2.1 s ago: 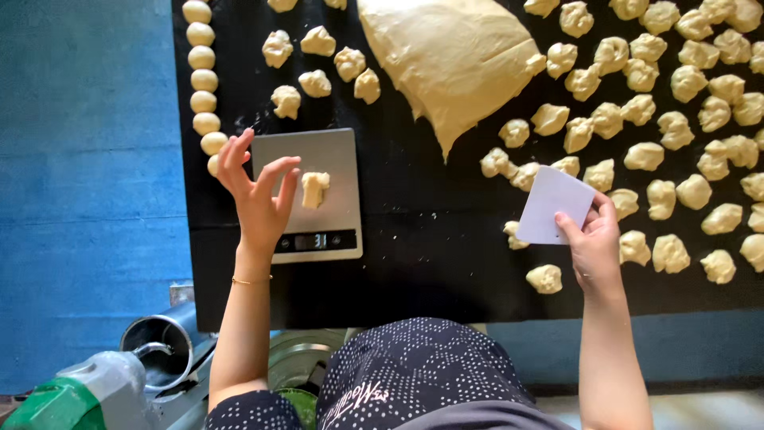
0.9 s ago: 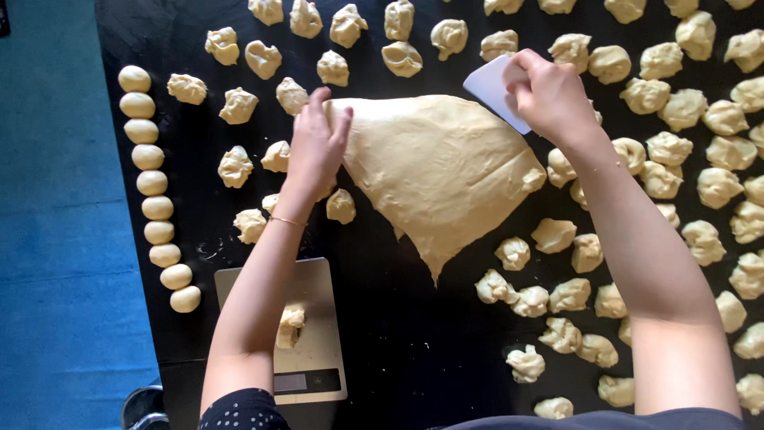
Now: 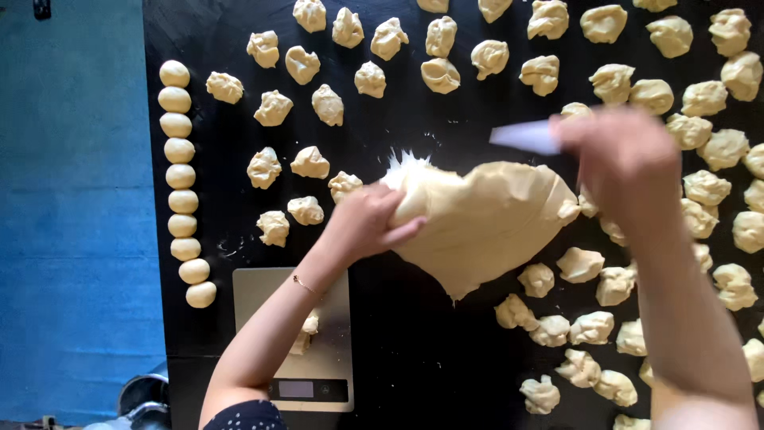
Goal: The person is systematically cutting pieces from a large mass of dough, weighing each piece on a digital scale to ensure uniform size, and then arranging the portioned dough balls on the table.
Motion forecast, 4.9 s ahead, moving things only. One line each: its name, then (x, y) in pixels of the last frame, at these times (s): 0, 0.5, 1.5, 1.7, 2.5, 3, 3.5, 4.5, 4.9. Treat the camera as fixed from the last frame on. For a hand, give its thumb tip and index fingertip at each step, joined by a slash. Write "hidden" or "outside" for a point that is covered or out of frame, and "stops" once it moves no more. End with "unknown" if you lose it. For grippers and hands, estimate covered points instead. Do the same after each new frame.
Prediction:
large dough mass: (477, 221) (458, 225) (491, 207) (493, 208) (491, 219) (467, 237) (468, 233) (531, 412) outside
white plastic dough scraper: (528, 137) (531, 134) (536, 130) (520, 135) (552, 145) (574, 151) (545, 191) hidden hidden
left hand: (422, 220)/(391, 215) (359, 164)/(338, 107) (482, 205)/(446, 138) (480, 218)/(448, 160) (501, 280)/(477, 210) (447, 226)/(437, 193) (469, 237)/(455, 206) outside outside
right hand: (561, 124)/(565, 135) (414, 163)/(398, 178) (563, 128)/(552, 129) (523, 159)/(520, 150) (529, 153)/(530, 176) (581, 159)/(598, 145) (551, 200)/(567, 173) (593, 377)/(570, 367) outside/(538, 405)

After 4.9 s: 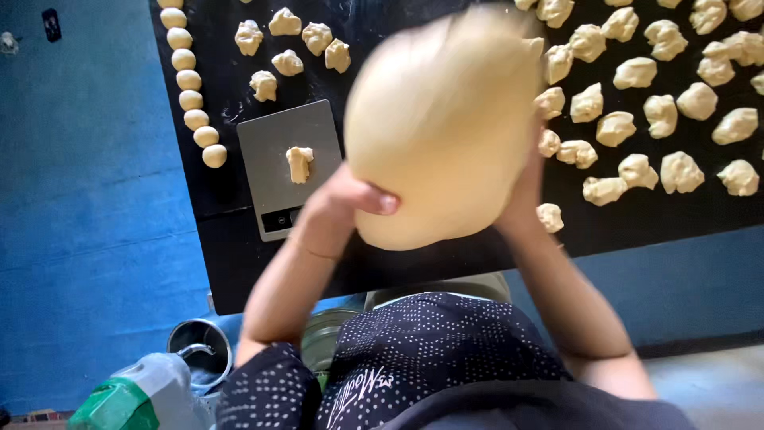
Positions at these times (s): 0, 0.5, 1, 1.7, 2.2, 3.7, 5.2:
large dough mass: (442, 131) (428, 208) (429, 191) (426, 175) (426, 175) (415, 164) (316, 164)
white plastic dough scraper: hidden (479, 193) (479, 193) (475, 182) (477, 182) (505, 170) (476, 231)
lumpy dough piece: (300, 164) (300, 164) (300, 164) (300, 164) (300, 164) (300, 164) (248, 161)
lumpy dough piece: (477, 105) (477, 105) (477, 105) (477, 105) (495, 99) (450, 1) hidden
left hand: (397, 205)/(429, 135) (429, 205)/(410, 196) (399, 186)/(391, 169) (453, 110)/(459, 78) (485, 112)/(486, 95) (424, 216)/(403, 182) (244, 160)/(241, 151)
right hand: (504, 138)/(487, 129) (497, 230)/(490, 206) (480, 217)/(481, 203) (485, 201)/(481, 192) (487, 199)/(483, 192) (515, 176)/(530, 165) (481, 244)/(498, 237)

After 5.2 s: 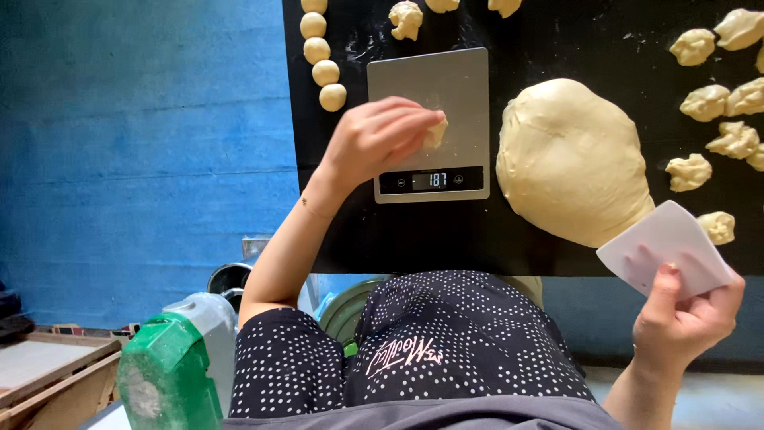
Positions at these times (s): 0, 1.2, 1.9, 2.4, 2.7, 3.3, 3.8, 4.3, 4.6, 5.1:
white plastic dough scraper: (663, 251) (640, 258) (636, 260) (666, 240) (654, 246) (537, 241) (487, 222) (510, 240) (506, 251) (484, 246)
lumpy dough piece: (434, 130) (427, 136) (423, 140) (426, 132) (420, 133) (481, 218) (470, 223) (455, 217) (447, 203) (448, 216)
left hand: (428, 128)/(438, 117) (435, 157)/(445, 120) (408, 127)/(414, 100) (414, 162)/(430, 106) (414, 137)/(421, 129) (463, 223)/(488, 203) (459, 238)/(478, 220) (447, 224)/(465, 216) (442, 207)/(464, 193) (444, 217)/(457, 197)
right hand: (671, 268)/(696, 263) (651, 267)/(680, 267) (645, 271)/(669, 270) (678, 254)/(704, 252) (666, 258)/(682, 257) (534, 251)/(546, 234) (495, 240)/(489, 216) (520, 266)/(516, 240) (510, 261)/(501, 247) (484, 254)/(475, 243)

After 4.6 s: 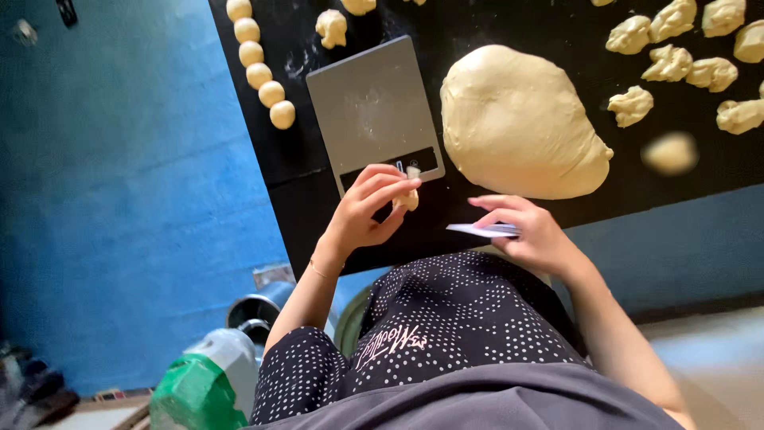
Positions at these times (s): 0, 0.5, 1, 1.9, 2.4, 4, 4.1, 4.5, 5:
white plastic dough scraper: (483, 229) (455, 229) (486, 230) (563, 232) (745, 201) hidden outside (636, 144) (578, 182)
lumpy dough piece: (408, 195) (408, 207) (387, 177) (382, 128) (382, 128) (382, 128) (382, 128) hidden hidden
left hand: (404, 200)/(418, 181) (403, 209)/(409, 187) (392, 185)/(402, 170) (509, 180)/(536, 155) (419, 164)/(387, 134) outside outside (517, 144)/(518, 123) (565, 231)/(555, 214)
right hand: (489, 238)/(477, 226) (457, 237)/(446, 227) (491, 239)/(475, 232) (576, 235)/(550, 233) (744, 211)/(748, 198) unknown

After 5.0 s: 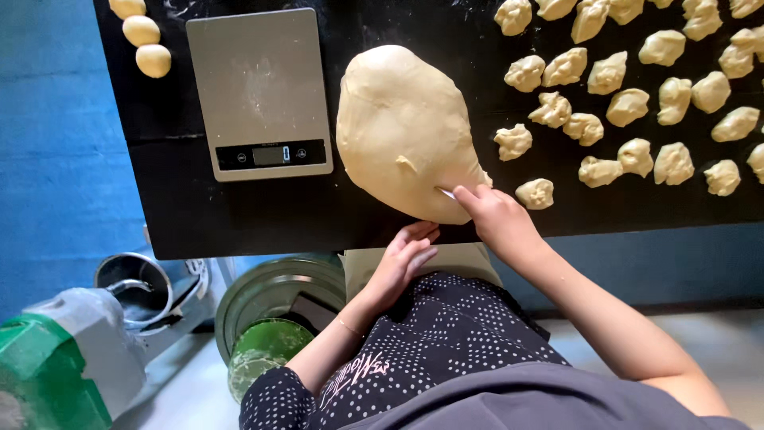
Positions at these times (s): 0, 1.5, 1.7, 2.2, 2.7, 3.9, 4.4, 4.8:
white plastic dough scraper: (450, 193) (367, 215) (349, 209) (403, 222) (418, 299) (393, 227) (383, 246) (374, 216)
small rounded dough piece: hidden (379, 231) (356, 224) (256, 118) (262, 107) stops
left hand: (428, 239)/(430, 220) (391, 247)/(369, 227) (353, 238)/(340, 223) (250, 154)/(232, 100) (144, 119)/(135, 76) (372, 240)/(382, 221) (367, 225)/(364, 211) (364, 221)/(355, 192)
right hand: (479, 201)/(462, 197) (388, 234)/(378, 217) (365, 219)/(357, 204) (409, 235)/(426, 220) (391, 302)/(367, 272) (399, 251)/(400, 240) (382, 246)/(403, 239) (376, 237)/(387, 230)

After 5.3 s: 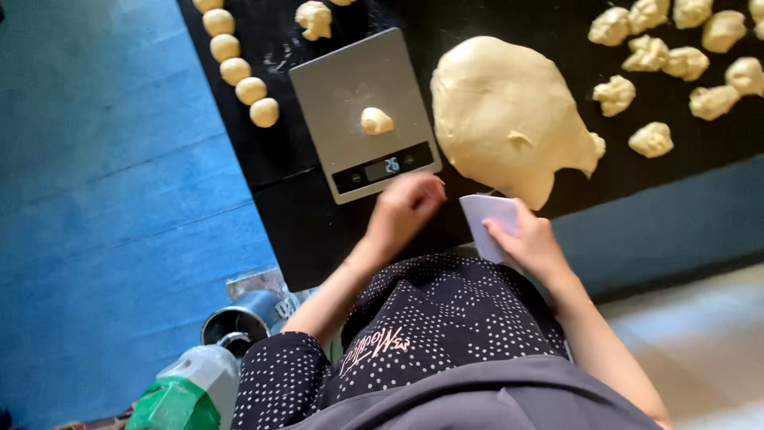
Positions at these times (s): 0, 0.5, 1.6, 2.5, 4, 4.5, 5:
white plastic dough scraper: (488, 225) (495, 204) (532, 201) (509, 215) (553, 197) (452, 218) (462, 233)
small rounded dough piece: (376, 121) (378, 123) (374, 116) (372, 122) (372, 122) (383, 128) (407, 142)
left hand: (439, 192)/(440, 185) (385, 135)/(387, 114) (401, 148)/(405, 145) (415, 177)/(421, 180) (349, 156)/(347, 137) (384, 139)/(387, 109) (400, 140)/(410, 130)
right hand: (484, 223)/(505, 213) (484, 208)/(509, 204) (531, 212)/(536, 200) (502, 218)/(520, 206) (546, 204)/(592, 187) (457, 228)/(453, 193) (421, 187)/(436, 123)

